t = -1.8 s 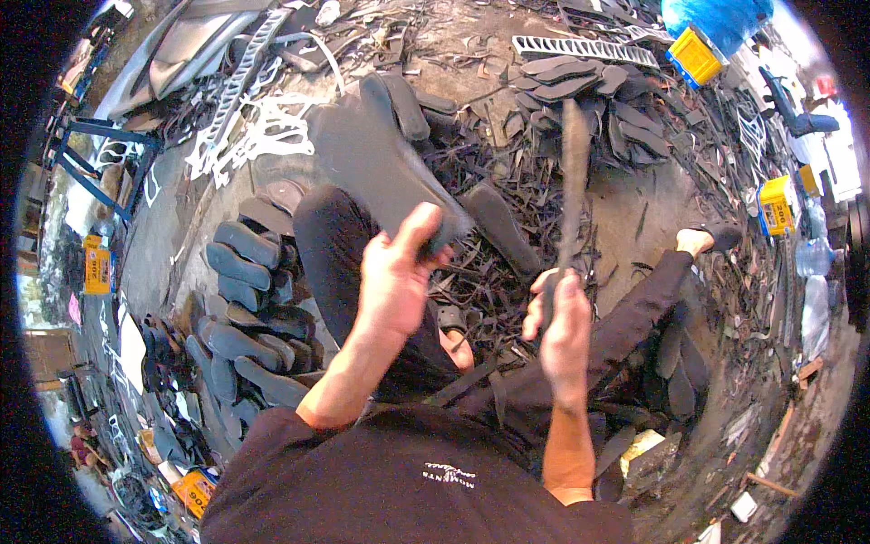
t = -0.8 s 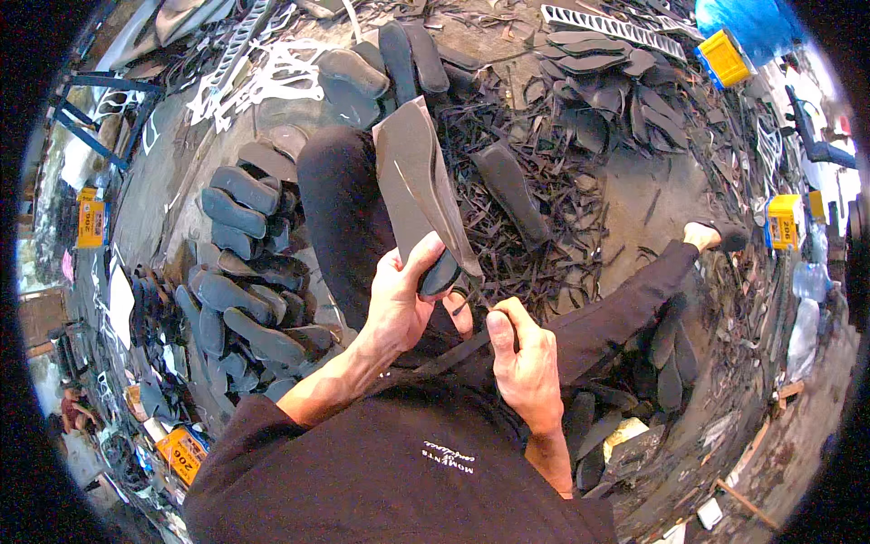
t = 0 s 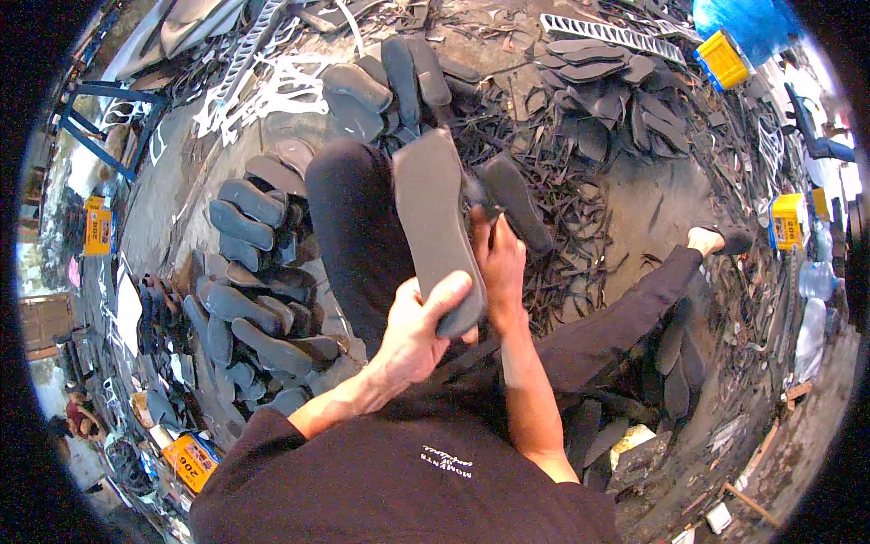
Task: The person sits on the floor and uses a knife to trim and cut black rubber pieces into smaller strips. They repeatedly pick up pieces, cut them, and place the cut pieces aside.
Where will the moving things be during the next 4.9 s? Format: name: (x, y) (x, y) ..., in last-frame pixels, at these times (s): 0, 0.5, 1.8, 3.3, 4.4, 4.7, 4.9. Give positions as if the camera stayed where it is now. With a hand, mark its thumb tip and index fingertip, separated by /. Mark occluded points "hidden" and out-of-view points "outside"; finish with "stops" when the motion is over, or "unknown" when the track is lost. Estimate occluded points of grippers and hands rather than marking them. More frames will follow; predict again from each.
long knife with black handle: (478, 194) (508, 207) (481, 224) (521, 216) (548, 222) (554, 224) (586, 248)
black rubber sole: (438, 231) (459, 280) (442, 345) (447, 264) hidden hidden hidden
black rubber sole: (518, 203) (518, 203) (518, 203) (518, 203) (513, 195) (533, 216) (530, 211)
left hand: (460, 286)/(473, 288) (456, 205)/(460, 203) (495, 339)/(487, 320) (439, 257)/(446, 223) (468, 248)/(473, 243) (497, 237)/(481, 225) (521, 213)/(507, 216)
right hand: (480, 215)/(482, 209) (490, 290)/(491, 281) (542, 281)/(522, 311) (541, 245)/(490, 265) (513, 238)/(541, 212) (533, 254)/(518, 252) (582, 305)/(551, 305)

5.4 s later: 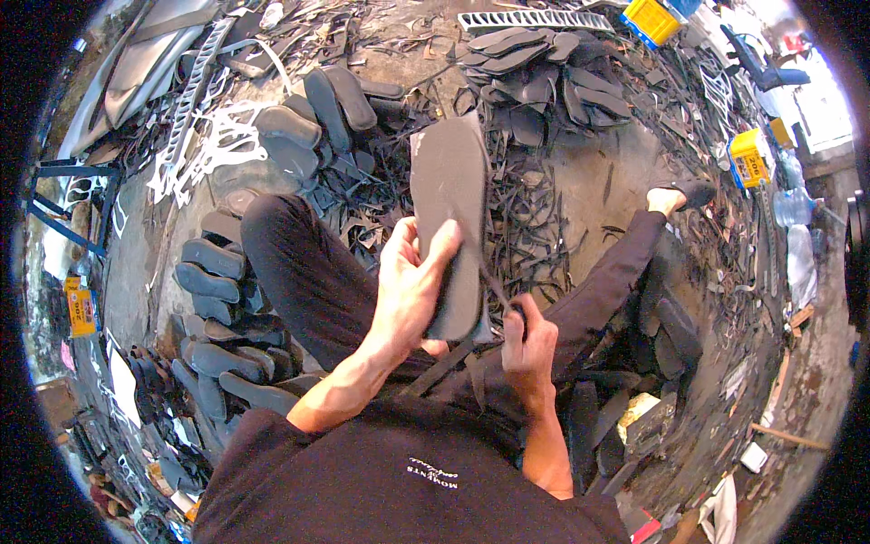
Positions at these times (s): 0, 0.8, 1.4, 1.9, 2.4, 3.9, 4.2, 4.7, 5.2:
long knife with black handle: (489, 279) (474, 325) (484, 265) (553, 235) (525, 193) (500, 210) (417, 283) (431, 296) (345, 219)
black rubber sole: (451, 224) (432, 291) (406, 286) (392, 217) (418, 198) (407, 226) (344, 217) (345, 215) (335, 237)
left hand: (458, 226)/(450, 226) (430, 197)/(436, 209) (451, 268)/(445, 252) (361, 192)/(356, 211) (397, 246)/(416, 248) (421, 264)/(415, 259) (365, 230)/(366, 230) (357, 232)/(366, 232) (348, 276)/(353, 271)
right hand: (507, 307)/(511, 308) (487, 334)/(485, 329) (516, 313)/(512, 331) (560, 272)/(522, 302) (461, 279)/(470, 277) (464, 277)/(474, 292) (452, 333)/(458, 326) (459, 354)/(462, 352) (390, 265)/(401, 282)

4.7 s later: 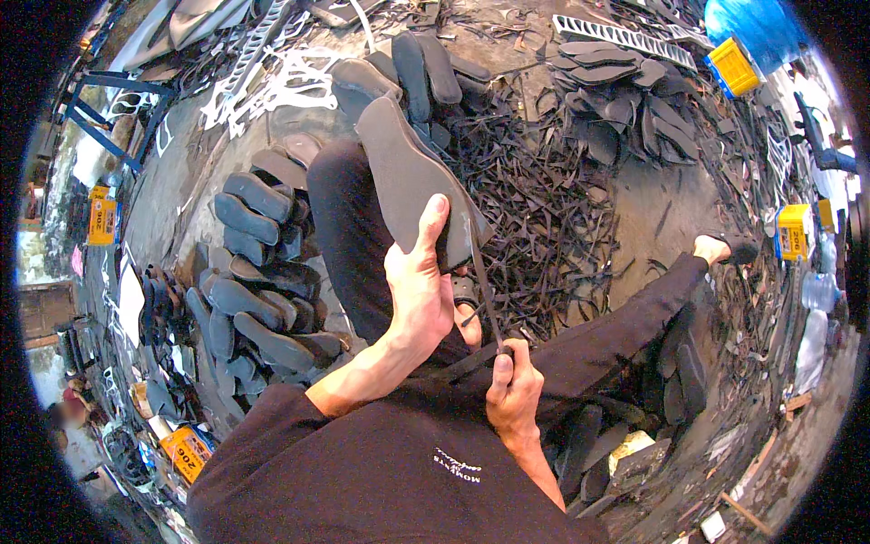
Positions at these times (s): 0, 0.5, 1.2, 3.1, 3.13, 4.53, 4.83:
long knife with black handle: (484, 286) (420, 187) (509, 156) (632, 257) (629, 260) (639, 259) (583, 223)
black rubber sole: (417, 184) (401, 203) (446, 236) (515, 356) (514, 359) (514, 345) (492, 328)
left hand: (435, 203)/(438, 205) (410, 247)/(413, 242) (461, 290)/(466, 289) (506, 339)/(512, 343) (501, 344)/(507, 347) (502, 270)/(534, 294) (515, 238)/(549, 264)
right hand: (500, 349)/(500, 348) (457, 245)/(460, 265) (508, 201)/(488, 216) (559, 304)/(571, 296) (558, 306)/(571, 298) (567, 299)/(569, 286) (541, 275)/(568, 269)

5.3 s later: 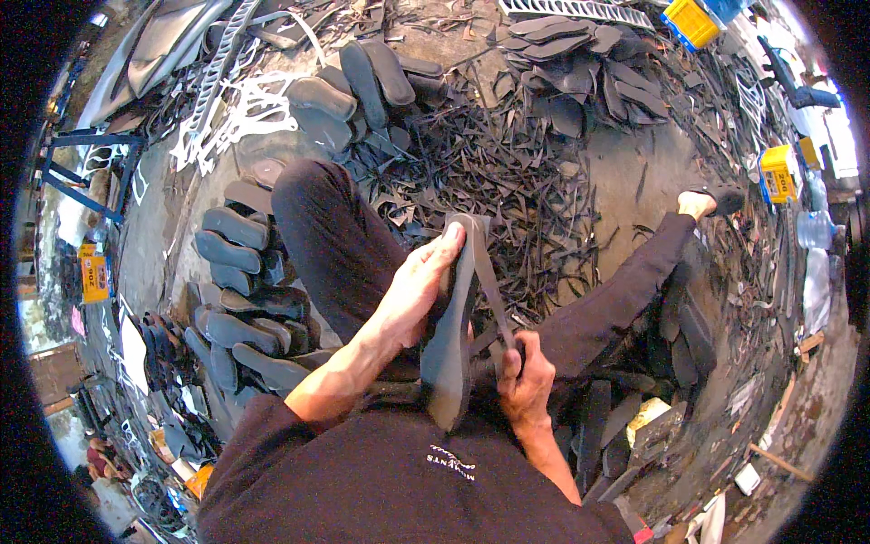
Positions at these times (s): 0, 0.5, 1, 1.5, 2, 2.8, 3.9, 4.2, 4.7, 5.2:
long knife with black handle: (492, 292) (499, 257) (603, 179) (473, 276) (441, 266) (611, 215) (670, 357) (707, 228) (679, 212) (677, 211)
black rubber sole: (451, 320) (471, 334) (395, 124) (403, 188) (391, 227) (524, 270) hidden hidden hidden hidden
left hand: (462, 234)/(483, 250) (507, 290)/(516, 291) (361, 186)/(373, 172) (425, 193)/(438, 200) (413, 262)/(421, 256) (480, 307)/(502, 309) (499, 270)/(498, 274) (539, 128)/(531, 85) (566, 68)/(532, 24) (537, 75)/(525, 44)
right hand: (507, 344)/(514, 341) (563, 313)/(572, 322) (615, 233)/(570, 270) (479, 323)/(487, 315) (461, 293)/(463, 311) (545, 260)/(551, 253) (653, 337)/(645, 337) (681, 222)/(673, 223) (654, 216)/(644, 218) (652, 211)/(643, 211)

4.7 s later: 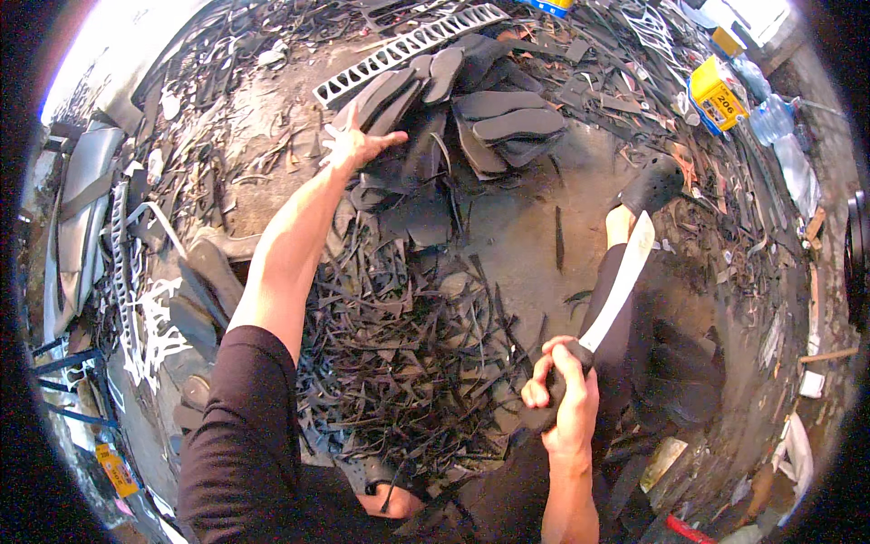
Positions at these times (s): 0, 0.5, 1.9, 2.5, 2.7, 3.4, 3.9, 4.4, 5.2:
long knife with black handle: (604, 316) (600, 316) (357, 461) (375, 489) (326, 466) (251, 416) (285, 428) (361, 501) outside
black rubber sole: hidden hidden (239, 402) (251, 474) (255, 474) (253, 483) (280, 497) outside outside
black rubber sole: hidden hidden (313, 302) (313, 360) (323, 366) (319, 375) (348, 325) stops
stack of black rubber sole sheets: (381, 106) (380, 121) (412, 319) stops
left hand: (409, 141)/(353, 106) (383, 168)/(358, 134) (250, 415)/(254, 399) (255, 490)/(246, 460) (261, 491)/(248, 459) (259, 499)/(247, 464) (298, 522)/(283, 489) (279, 512)/(311, 513) outside
right hand: (564, 346)/(552, 348) (558, 340)/(547, 341) (385, 516)/(388, 494) (403, 531)/(410, 518) (367, 507)/(369, 499) (317, 466)/(306, 433) (301, 471)/(307, 451) outside/(416, 520) outside

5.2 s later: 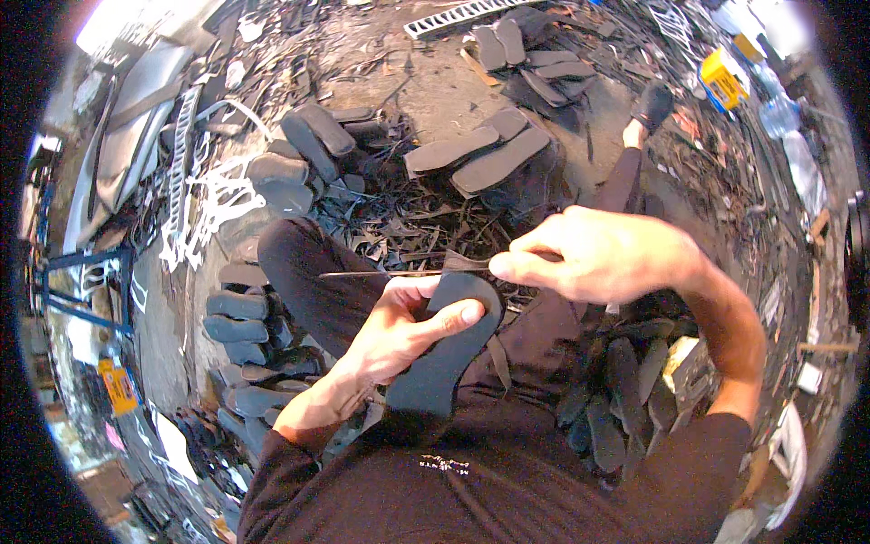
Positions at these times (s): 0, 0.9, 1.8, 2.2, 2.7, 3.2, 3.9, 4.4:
long knife with black handle: (442, 272) (436, 287) (355, 157) (426, 202) (464, 276) (453, 256) (449, 227) (436, 289)
black rubber sole: (442, 347) (336, 228) (369, 252) (401, 276) (409, 294) (385, 306) (326, 233) (338, 240)
left hand: (483, 312)/(490, 302) (352, 235)/(379, 235) (400, 302)/(409, 292) (384, 260)/(386, 237) (392, 219)/(407, 229) (420, 275)/(413, 264) (357, 234)/(353, 237) (366, 253)/(371, 254)
right hand: (504, 271)/(522, 277) (468, 326)/(474, 326) (380, 191)/(375, 226) (419, 297)/(423, 276) (482, 298)/(480, 303) (494, 292)/(501, 305) (482, 270)/(474, 296) (462, 317)/(469, 322)

